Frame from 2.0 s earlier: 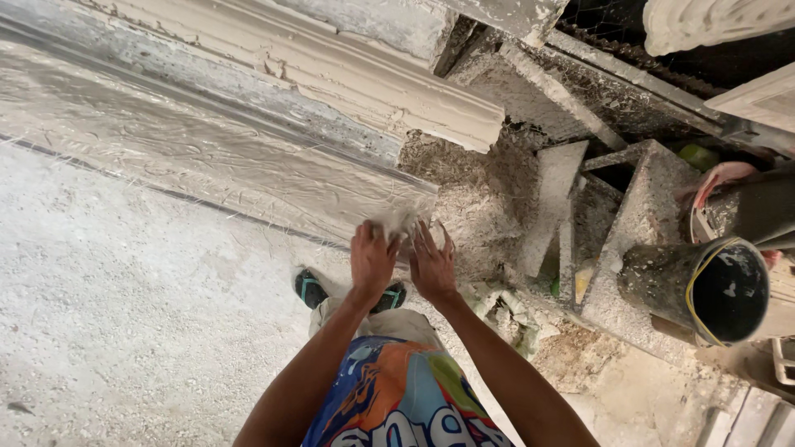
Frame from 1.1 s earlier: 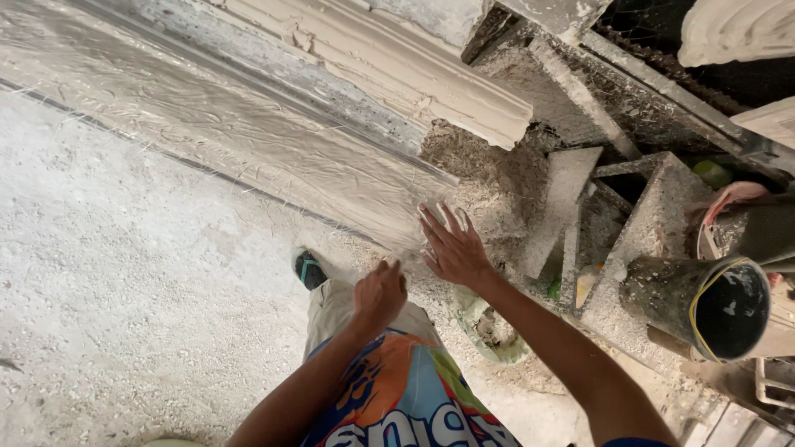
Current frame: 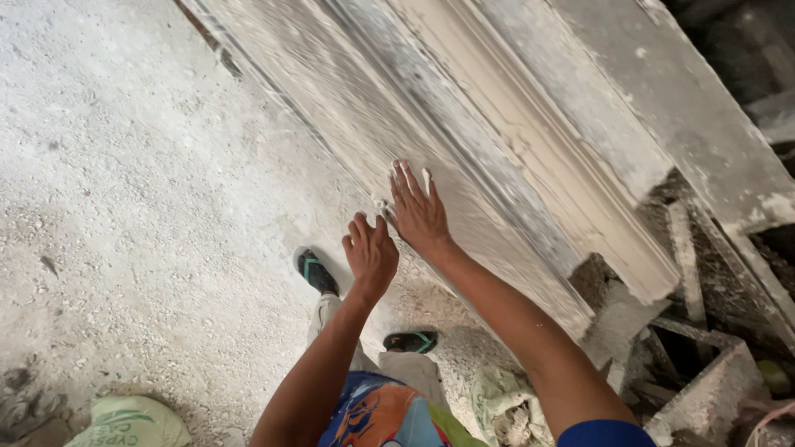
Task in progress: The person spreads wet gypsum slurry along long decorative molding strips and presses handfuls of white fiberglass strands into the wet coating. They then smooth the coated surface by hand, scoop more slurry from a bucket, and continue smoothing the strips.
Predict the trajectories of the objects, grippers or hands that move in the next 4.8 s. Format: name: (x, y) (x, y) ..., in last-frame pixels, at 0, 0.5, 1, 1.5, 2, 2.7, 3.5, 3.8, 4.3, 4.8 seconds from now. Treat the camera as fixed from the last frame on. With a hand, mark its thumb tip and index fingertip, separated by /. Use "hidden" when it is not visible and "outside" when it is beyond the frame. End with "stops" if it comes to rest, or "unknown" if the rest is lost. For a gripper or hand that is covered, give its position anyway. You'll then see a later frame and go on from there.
left hand: (384, 234)/(381, 219) (286, 115)/(283, 97) outside outside outside outside outside outside outside outside
right hand: (384, 207)/(393, 172) (285, 85)/(284, 45) outside outside outside outside outside outside outside (344, 56)/(370, 32)

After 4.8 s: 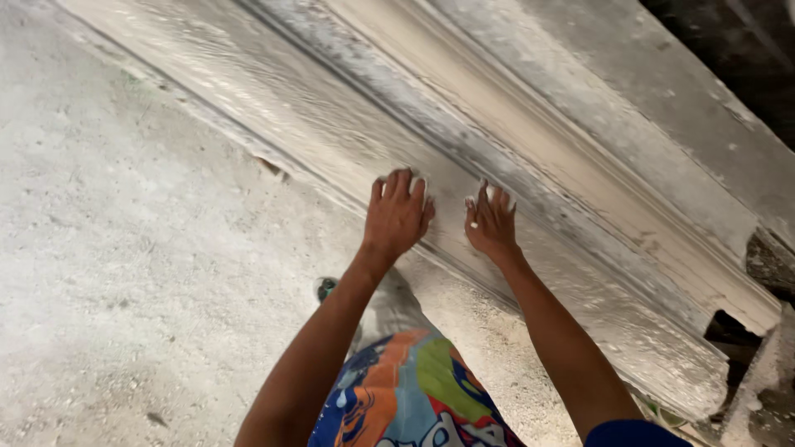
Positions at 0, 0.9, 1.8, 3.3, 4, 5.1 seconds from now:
left hand: (429, 202)/(419, 183) (613, 372)/(601, 356) (512, 375)/(493, 366) outside outside outside
right hand: (465, 200)/(485, 175) (660, 352)/(671, 325) (516, 291)/(519, 257) outside outside outside

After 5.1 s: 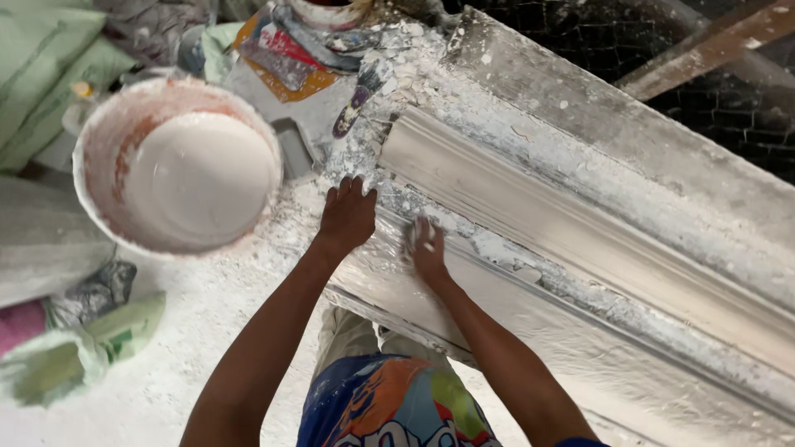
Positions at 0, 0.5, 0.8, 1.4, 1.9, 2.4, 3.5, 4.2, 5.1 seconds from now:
left hand: (371, 206)/(375, 187) (446, 213)/(443, 191) (421, 247)/(419, 229) (361, 227)/(364, 222) (338, 245)/(329, 238) (359, 234)/(359, 215) (424, 282)/(422, 259) (510, 324)/(505, 299) (715, 344)/(719, 315)
right hand: (415, 215)/(413, 205) (443, 274)/(455, 275) (456, 307)/(470, 298) (432, 299)/(465, 282) (388, 262)/(406, 241) (395, 239)/(412, 227) (493, 331)/(526, 322) (562, 330)/(567, 322) outside

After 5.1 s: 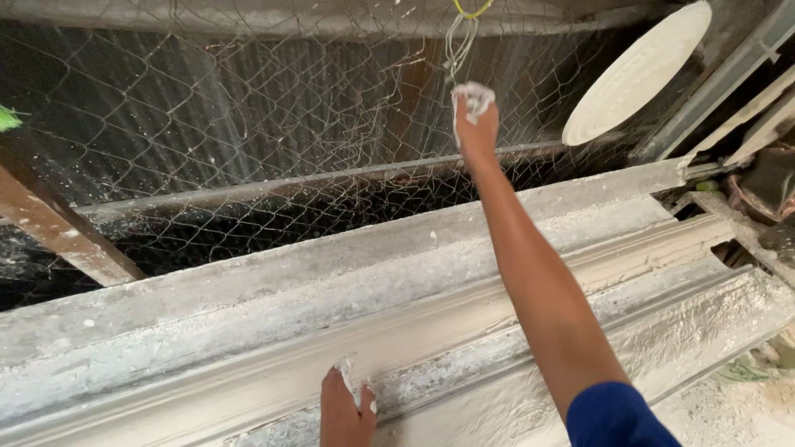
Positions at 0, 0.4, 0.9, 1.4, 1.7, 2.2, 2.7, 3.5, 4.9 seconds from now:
white string loop: (460, 65) (470, 58) (479, 19) (403, 331) outside outside outside hidden hidden
left hand: (367, 387)/(344, 364) (379, 387)/(357, 363) (420, 390)/(388, 382) outside outside outside outside outside outside
right hand: (457, 89)/(463, 89) (470, 77)/(469, 83) outside/(480, 9) (374, 296)/(357, 263) outside outside outside outside outside

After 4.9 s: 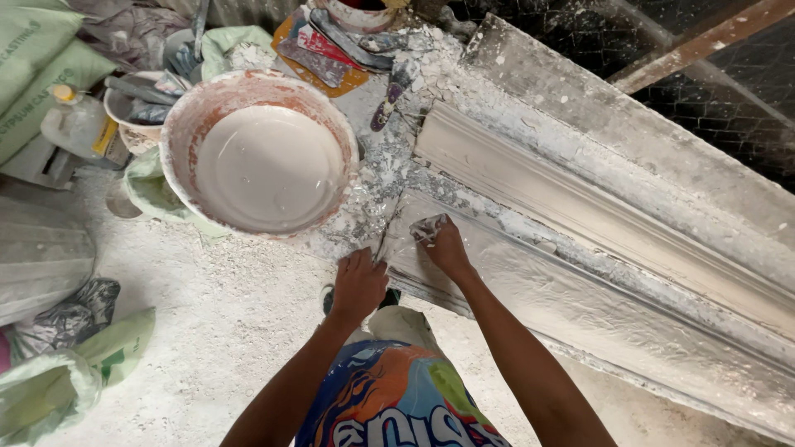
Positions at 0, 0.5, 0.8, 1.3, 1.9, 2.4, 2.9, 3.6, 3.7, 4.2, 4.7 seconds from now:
orange plastic basin of gypsum slurry: (258, 153) (258, 153) (258, 153) (258, 153) (258, 153) (258, 153) (258, 153) (258, 153) (258, 153) (268, 151) (304, 153)
left hand: (391, 275)/(387, 263) (412, 255)/(399, 240) (429, 262)/(414, 243) (411, 255)/(397, 241) (411, 259)/(398, 244) (432, 278)/(422, 265) (391, 259)/(385, 243) (398, 254)/(385, 235) (385, 257)/(369, 238) (170, 183)/(160, 169) (212, 145)/(191, 142)
right hand: (414, 234)/(415, 220) (435, 250)/(441, 241) (513, 294)/(516, 284) (424, 225)/(420, 210) (403, 211)/(402, 204) (468, 296)/(473, 261) (413, 276)/(416, 240) (467, 274)/(464, 252) (457, 256)/(458, 223) (236, 119)/(248, 109) (312, 202)/(305, 197)

